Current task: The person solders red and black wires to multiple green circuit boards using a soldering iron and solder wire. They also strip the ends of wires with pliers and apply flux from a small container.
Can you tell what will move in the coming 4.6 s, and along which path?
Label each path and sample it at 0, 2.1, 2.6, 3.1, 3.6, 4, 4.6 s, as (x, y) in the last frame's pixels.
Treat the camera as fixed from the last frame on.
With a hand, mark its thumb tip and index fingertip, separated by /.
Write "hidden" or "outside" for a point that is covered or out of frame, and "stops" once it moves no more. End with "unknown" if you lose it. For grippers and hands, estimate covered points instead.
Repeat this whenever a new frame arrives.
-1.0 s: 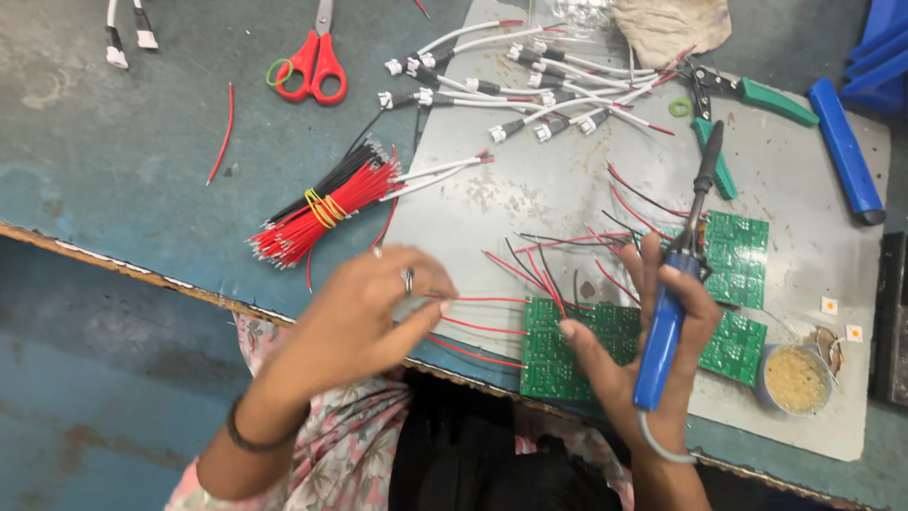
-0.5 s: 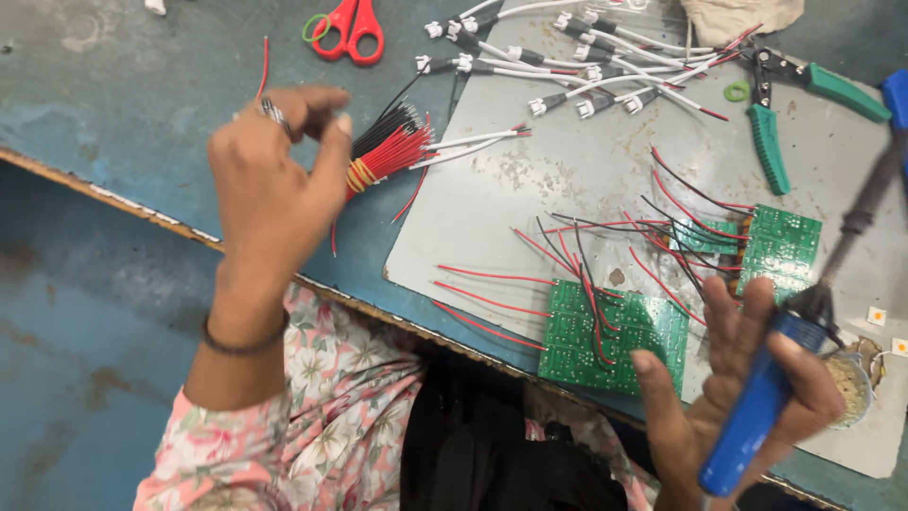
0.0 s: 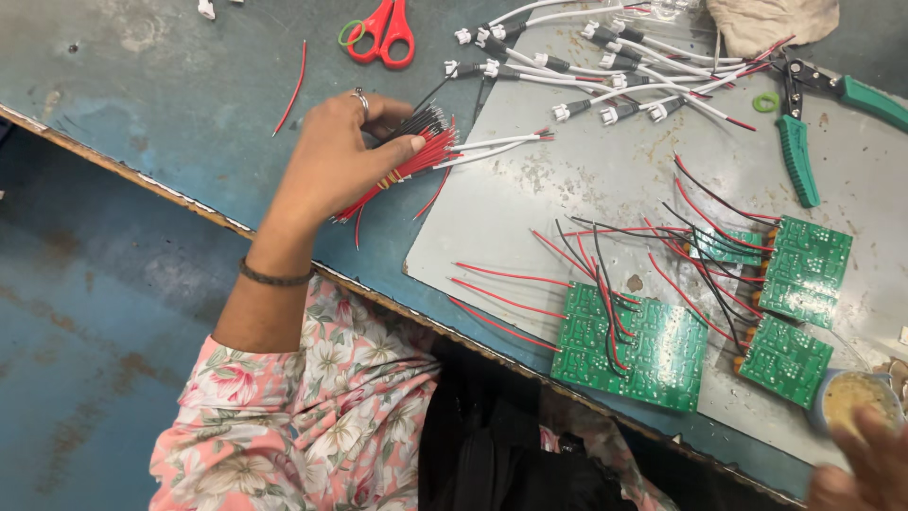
bundle of red and black wires: (393, 166) hidden (566, 404) (553, 396) (543, 391) (523, 388) (347, 361)
right hand: (756, 436)/(837, 420) outside unknown

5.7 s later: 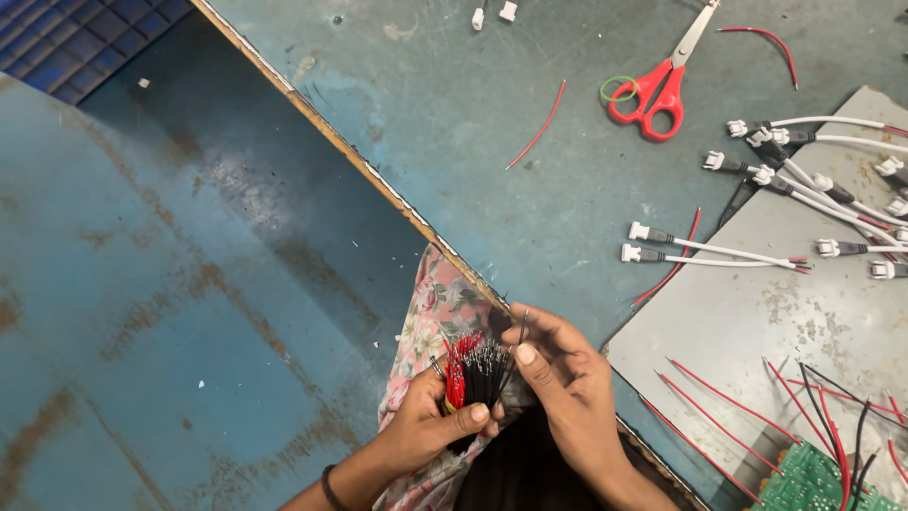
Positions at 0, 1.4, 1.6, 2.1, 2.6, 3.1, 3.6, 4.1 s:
bundle of red and black wires: (472, 386) (461, 366) (438, 335) (441, 395) (471, 382) (470, 397) stops
left hand: (484, 408)/(491, 380) (457, 339)/(487, 341) (414, 299)/(453, 296) (413, 336)/(451, 360) (480, 383)/(487, 349) (469, 372)/(486, 360) (467, 369)/(485, 359) (460, 370)/(475, 355)
right hand: (522, 351)/(518, 312) (540, 375)/(586, 322) (532, 373)/(551, 337) (461, 404)/(444, 362) (468, 409)/(478, 367) (492, 381)/(495, 349) (484, 380)/(488, 352) (495, 372)/(491, 355)

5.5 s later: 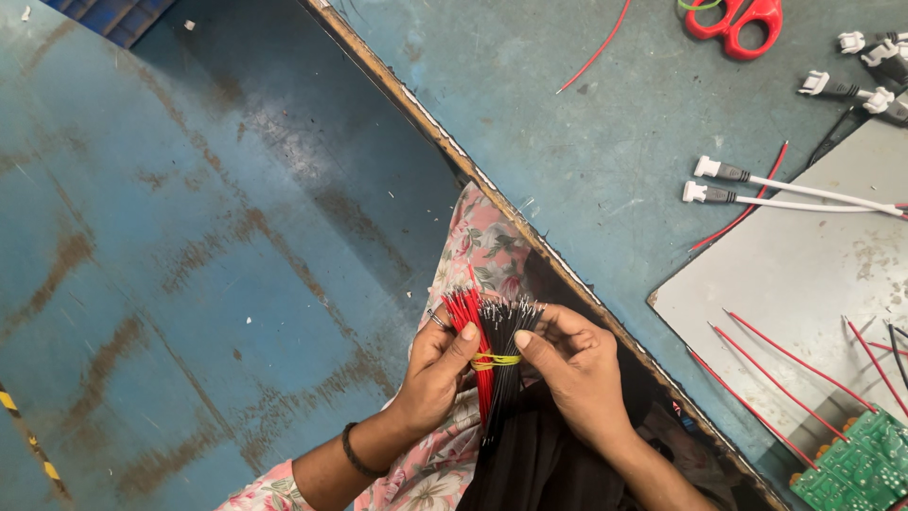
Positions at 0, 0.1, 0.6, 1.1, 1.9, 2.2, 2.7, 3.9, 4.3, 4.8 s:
left hand: (471, 327)/(490, 306) (470, 327)/(490, 307) (470, 325)/(488, 311) (471, 329)/(488, 308) (472, 332)/(489, 309) (472, 332)/(488, 313) (476, 319)/(498, 307) (509, 346)/(506, 323) (508, 343)/(501, 318) (502, 338)/(499, 311)
right hand: (521, 338)/(517, 325) (521, 337)/(518, 326) (522, 336)/(511, 322) (527, 335)/(511, 310) (524, 336)/(525, 332) (527, 334)/(528, 335) (530, 331)/(529, 329) (529, 347)/(522, 321) (518, 350)/(531, 342) (519, 349)/(517, 331)

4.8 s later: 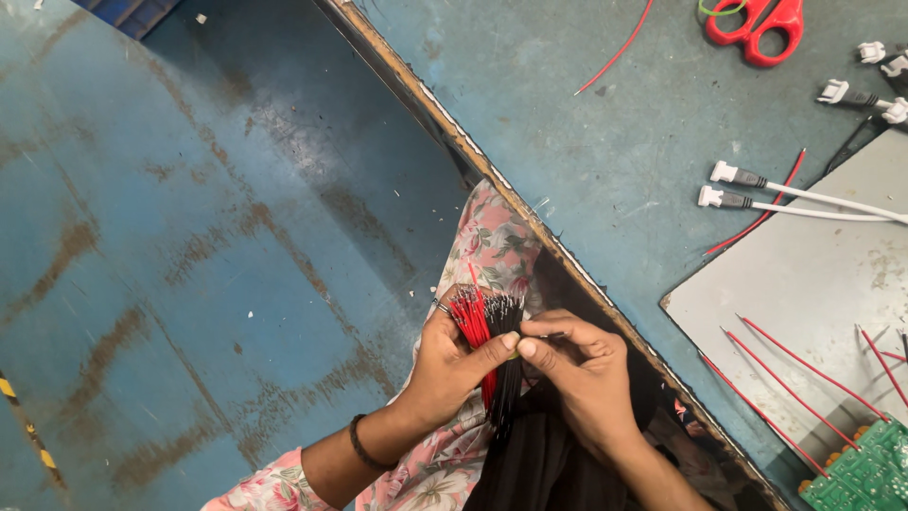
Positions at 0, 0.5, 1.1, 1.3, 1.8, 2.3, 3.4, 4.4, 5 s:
bundle of red and black wires: (495, 355) (498, 354) (518, 358) (522, 360) (495, 359) (480, 354) (438, 287) (440, 288) (414, 251)
few short black wires: hidden hidden (602, 351) (626, 355) (712, 361) (585, 359) (597, 347) (535, 356) (645, 419)
left hand: (510, 336)/(507, 309) (511, 340)/(497, 308) (525, 354)/(519, 310) (533, 362)/(530, 319) (495, 355)/(518, 306) (469, 347)/(503, 319) (402, 236)/(433, 244) (404, 239)/(435, 244) (428, 214)/(427, 192)
right hand: (526, 348)/(524, 330) (530, 350)/(535, 335) (603, 349)/(609, 342) (630, 349)/(637, 343) (726, 355)/(731, 327) (588, 341)/(571, 299) (606, 319)/(568, 347) (518, 370)/(518, 334) (607, 392)/(587, 376)

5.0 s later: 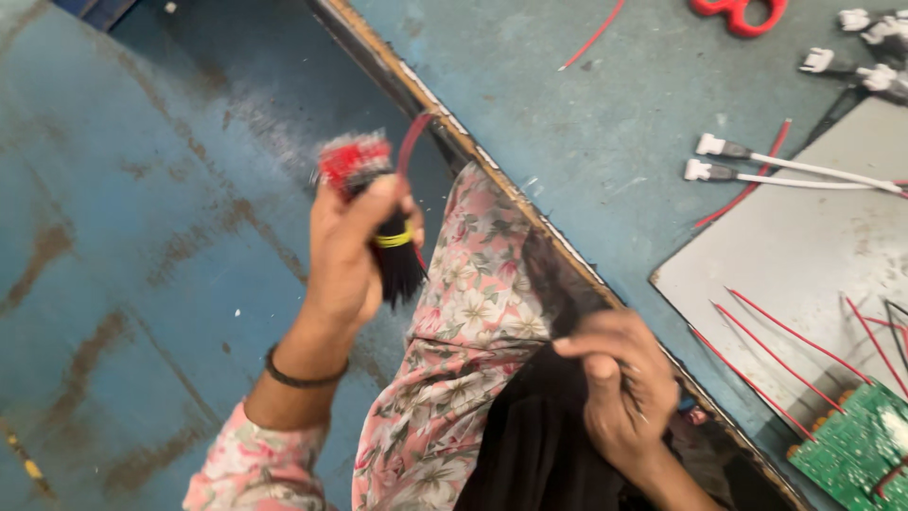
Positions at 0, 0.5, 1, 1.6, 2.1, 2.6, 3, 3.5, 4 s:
bundle of red and black wires: (383, 227) (511, 107) stops
few short black wires: (624, 383) (675, 431) (692, 424) (713, 417) hidden hidden hidden hidden hidden
left hand: (393, 186)/(393, 164) (638, 398)/(648, 318) (668, 412)/(677, 376) (688, 389)/(706, 374) (587, 417)/(604, 413) (630, 426)/(643, 410) (663, 426)/(677, 405) (594, 436)/(590, 442) (603, 384)/(610, 379)
right hand: (585, 359)/(566, 345) (676, 413)/(613, 397) (752, 457)/(693, 412) (728, 456)/(766, 419) (698, 496)/(718, 464) (750, 480)/(768, 456) (740, 477)/(774, 456) outside/(709, 508) (691, 445)/(692, 420)

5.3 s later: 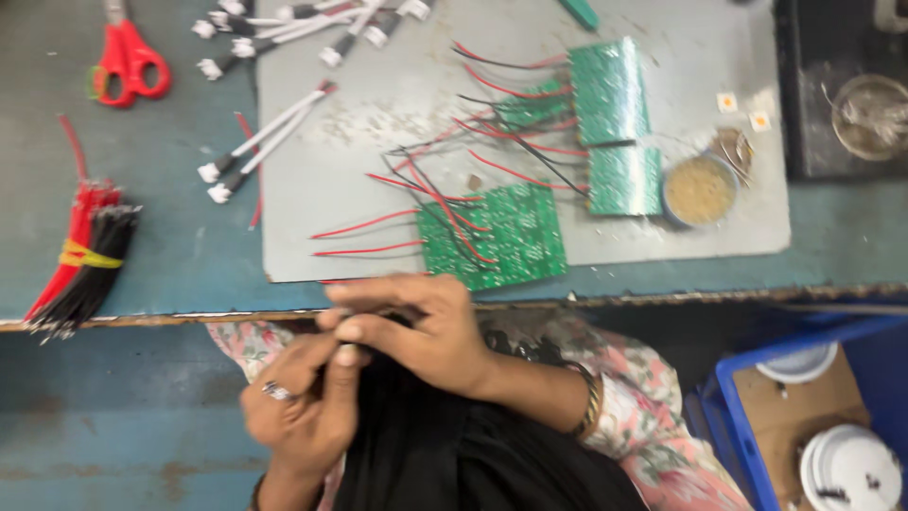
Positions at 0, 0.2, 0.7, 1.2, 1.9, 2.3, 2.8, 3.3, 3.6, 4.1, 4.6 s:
few short black wires: (355, 349) (367, 343) (369, 324) (367, 329) (402, 308) (357, 317) (298, 347) (298, 343) (302, 342) (302, 340) (300, 332)
green-handled wire stripper: (579, 11) (579, 11) (579, 11) (579, 11) outside (621, 203) (415, 344) (411, 343) (410, 343) (412, 340) (400, 346)
left hand: (346, 341)/(345, 336) (358, 343)/(363, 331) (359, 338)/(367, 325) (381, 330)/(375, 324) (410, 313)/(417, 304) (374, 311)/(380, 307) (325, 336)/(330, 346) (324, 332)/(331, 343) (327, 329)/(332, 340) (325, 325)/(331, 335) (307, 322)/(314, 320)
right hand: (355, 327)/(341, 301) (371, 324)/(361, 297) (387, 322)/(376, 291) (398, 283)/(392, 264) outside (521, 320)/(488, 197) (428, 419)/(392, 323) (425, 421)/(385, 326) (422, 420)/(381, 334) (418, 406)/(385, 327) (411, 417)/(369, 335)

